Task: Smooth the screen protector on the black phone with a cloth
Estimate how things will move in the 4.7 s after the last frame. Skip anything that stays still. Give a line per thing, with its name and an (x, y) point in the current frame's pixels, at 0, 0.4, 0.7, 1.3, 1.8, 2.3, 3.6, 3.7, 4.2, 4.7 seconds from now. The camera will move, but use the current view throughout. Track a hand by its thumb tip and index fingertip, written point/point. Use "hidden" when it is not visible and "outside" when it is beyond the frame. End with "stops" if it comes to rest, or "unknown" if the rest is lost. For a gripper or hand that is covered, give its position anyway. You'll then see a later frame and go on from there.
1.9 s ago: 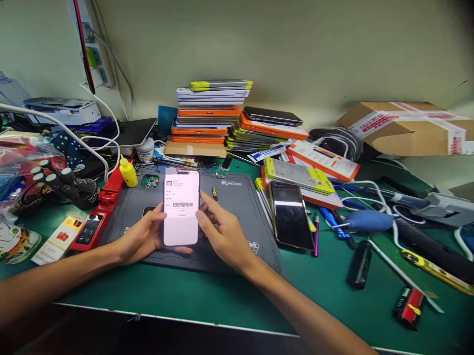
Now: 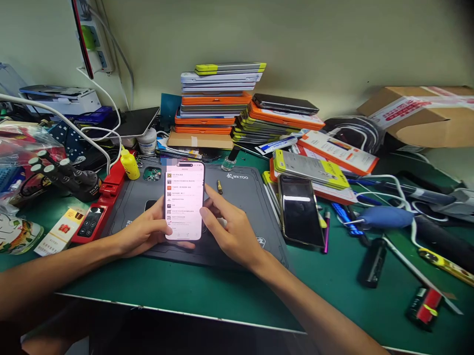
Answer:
left hand: (175, 234)/(184, 187) (175, 236)/(185, 188) (174, 235)/(186, 191) (177, 225)/(184, 189) (177, 234)/(185, 187) (186, 243)/(180, 185) (184, 233)/(181, 186) (184, 232)/(182, 187) (175, 219)/(177, 184) (175, 230)/(179, 185)
right hand: (201, 210)/(194, 183) (203, 209)/(194, 183) (202, 209)/(193, 182) (198, 213)/(193, 182) (207, 204)/(197, 182) (194, 218)/(207, 173) (183, 225)/(206, 173) (184, 223)/(206, 173) stops

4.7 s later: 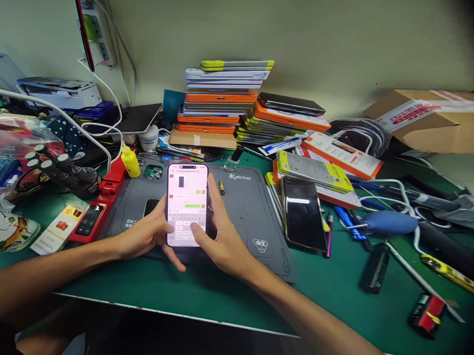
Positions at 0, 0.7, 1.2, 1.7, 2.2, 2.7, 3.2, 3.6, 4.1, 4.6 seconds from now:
left hand: (176, 231)/(181, 184) (176, 221)/(177, 183) (181, 232)/(181, 184) (176, 213)/(182, 186) (177, 203)/(181, 186) (176, 227)/(181, 187) (178, 226)/(182, 187) (176, 228)/(183, 186) (172, 228)/(184, 188) (172, 231)/(186, 191)
right hand: (189, 222)/(209, 173) (192, 224)/(209, 174) (188, 231)/(209, 175) (193, 230)/(209, 174) (197, 237)/(208, 174) (195, 232)/(209, 174) (193, 234)/(208, 174) (194, 233)/(209, 175) (197, 230)/(208, 175) (198, 228)/(209, 173)

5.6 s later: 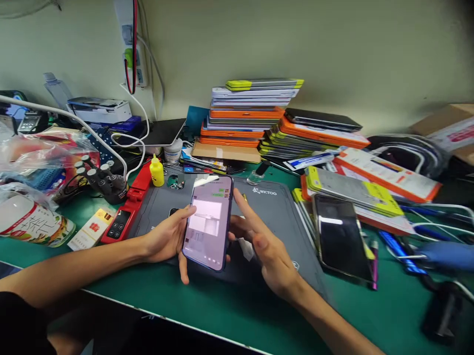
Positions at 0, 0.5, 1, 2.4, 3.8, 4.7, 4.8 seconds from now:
smartphone with pill-shaped screen cutout: (209, 221) (211, 220) (211, 221) (214, 220) (220, 218) (224, 215) (224, 216)
left hand: (196, 205)/(224, 215) (197, 219)/(213, 200) (200, 220)/(212, 201) (200, 232)/(215, 204) (213, 235)/(221, 210) (220, 237)/(225, 211) (219, 237)/(225, 209)
right hand: (259, 236)/(234, 190) (247, 236)/(236, 187) (241, 240)/(235, 191) (237, 242)/(238, 190) (234, 238)/(244, 192) (222, 237)/(245, 190) (223, 236)/(246, 191)

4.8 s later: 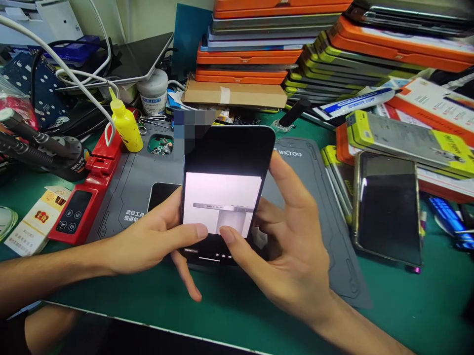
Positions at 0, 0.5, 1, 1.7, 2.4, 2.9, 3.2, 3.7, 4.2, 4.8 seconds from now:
smartphone with pill-shaped screen cutout: (224, 195) (225, 193) (223, 195) (218, 200) (213, 205) (216, 203) (213, 206) (216, 204) (210, 204) (208, 211)
left hand: (215, 231)/(223, 182) (202, 234)/(218, 179) (203, 239)/(217, 178) (197, 243)/(209, 172) (197, 223)/(208, 174) (190, 236)/(212, 174) (196, 212)/(206, 170) (177, 187)/(230, 179) (169, 177)/(221, 170) (167, 178)/(221, 171)
right hand: (221, 228)/(271, 150) (237, 231)/(272, 148) (230, 235)/(254, 167) (237, 236)/(270, 152) (233, 239)/(261, 152) (237, 236)/(266, 151) (234, 238)/(263, 154) (203, 244)/(254, 151) (209, 236)/(247, 153) (221, 229)/(248, 157)

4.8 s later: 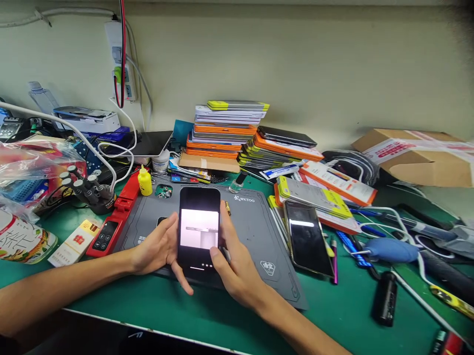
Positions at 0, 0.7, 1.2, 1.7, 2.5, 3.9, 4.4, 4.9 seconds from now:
smartphone with pill-shaped screen cutout: (199, 229) (206, 224) (204, 224) (182, 225) (212, 224) (392, 306) stops
left hand: (178, 211)/(207, 209) (182, 214)/(209, 213) (177, 208)/(206, 209) (171, 205)/(199, 205) (171, 217)/(206, 221) (187, 261)/(187, 262) (166, 214)/(168, 214) (150, 216)/(166, 210)
right hand: (208, 245)/(220, 202) (195, 255)/(221, 201) (219, 234)/(217, 198) (199, 236)/(198, 200) (201, 250)/(215, 201) (266, 273)/(266, 242) (238, 251)/(231, 248) (212, 261)/(205, 241)

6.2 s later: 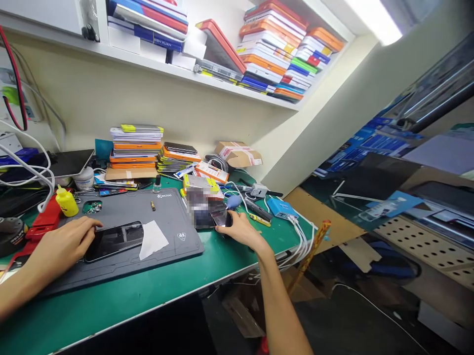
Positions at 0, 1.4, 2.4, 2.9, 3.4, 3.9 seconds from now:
smartphone with pill-shaped screen cutout: (218, 212) (140, 232) (140, 238) (138, 237) (135, 240) (135, 244)
left hand: (94, 228)/(100, 229) (127, 235)/(139, 220) (131, 246)/(139, 223) (127, 263)/(138, 222) (122, 275)/(135, 220) (133, 269)/(134, 221)
right hand: (222, 221)/(226, 214) (140, 269)/(157, 220) (151, 253)/(158, 221) (150, 254)/(155, 223) (141, 268)/(156, 226) (148, 260)/(155, 226)

